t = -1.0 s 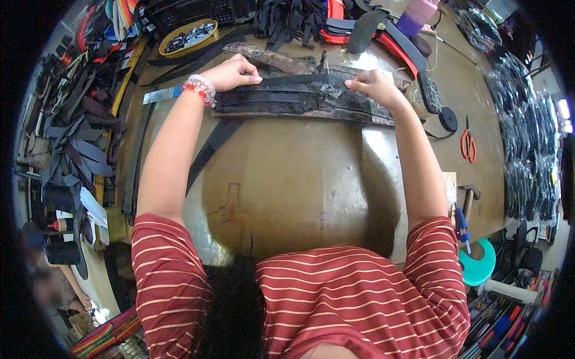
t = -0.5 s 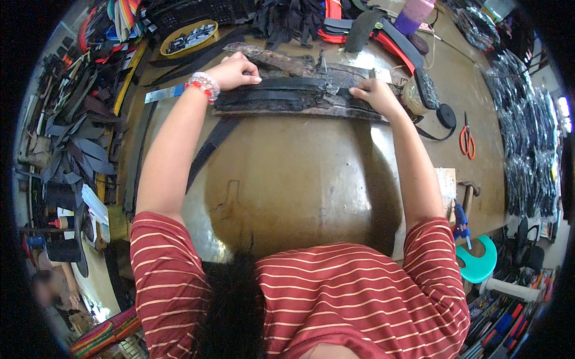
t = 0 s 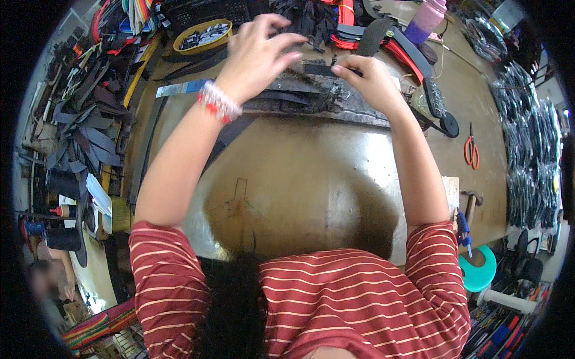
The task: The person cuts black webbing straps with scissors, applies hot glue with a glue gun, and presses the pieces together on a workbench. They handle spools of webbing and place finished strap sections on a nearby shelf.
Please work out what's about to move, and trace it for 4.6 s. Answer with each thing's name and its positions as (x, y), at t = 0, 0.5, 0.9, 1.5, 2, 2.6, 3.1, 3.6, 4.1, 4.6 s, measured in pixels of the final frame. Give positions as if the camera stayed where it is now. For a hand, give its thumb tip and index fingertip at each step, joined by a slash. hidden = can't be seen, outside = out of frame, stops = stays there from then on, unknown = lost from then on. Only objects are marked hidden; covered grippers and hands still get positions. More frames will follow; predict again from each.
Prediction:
roll of black webbing: (449, 125) (449, 125) (449, 125) (449, 125) (449, 125) (449, 125) (449, 125) (449, 125) (442, 142) (388, 259)
black webbing strap: (317, 69) (316, 80) (310, 82) (372, 78) (315, 74) (310, 80) (311, 80) (278, 90) stops
left hand: (295, 59)/(294, 45) (276, 81)/(270, 81) (273, 83)/(268, 81) (251, 98)/(241, 93) (276, 73)/(268, 70) (270, 82)/(263, 79) (270, 82)/(266, 79) (232, 85)/(226, 71) (366, 167)/(359, 159) (319, 181)/(311, 177)
right hand: (334, 72)/(339, 70) (356, 81)/(364, 83) (349, 89)/(355, 96) (380, 80)/(382, 90) (353, 78)/(363, 75) (357, 92)/(363, 97) (354, 94)/(361, 101) (362, 182)/(362, 175) (424, 138)/(434, 126) (365, 205)/(366, 195)

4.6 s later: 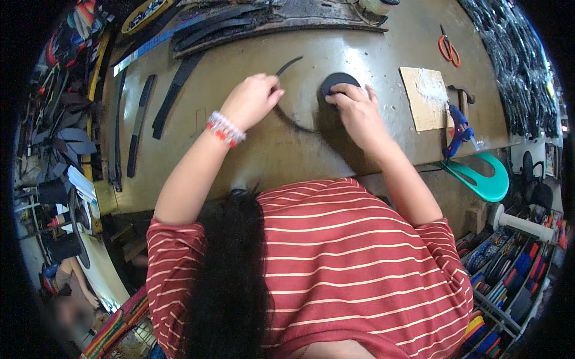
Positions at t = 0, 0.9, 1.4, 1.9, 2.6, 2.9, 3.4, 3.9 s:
roll of black webbing: (341, 89) (336, 114) (311, 53) (302, 55) (349, 74) (445, 217) (445, 352) hidden
left hand: (281, 93)/(273, 92) (335, 98)/(328, 97) (291, 66)/(294, 56) (284, 70)/(286, 62) (323, 56)/(327, 53) (450, 354)/outside unknown
right hand: (338, 105)/(336, 95) (338, 142)/(323, 128) outside outside (331, 90)/(344, 64) (434, 216)/(451, 206) (442, 357)/(442, 358) unknown

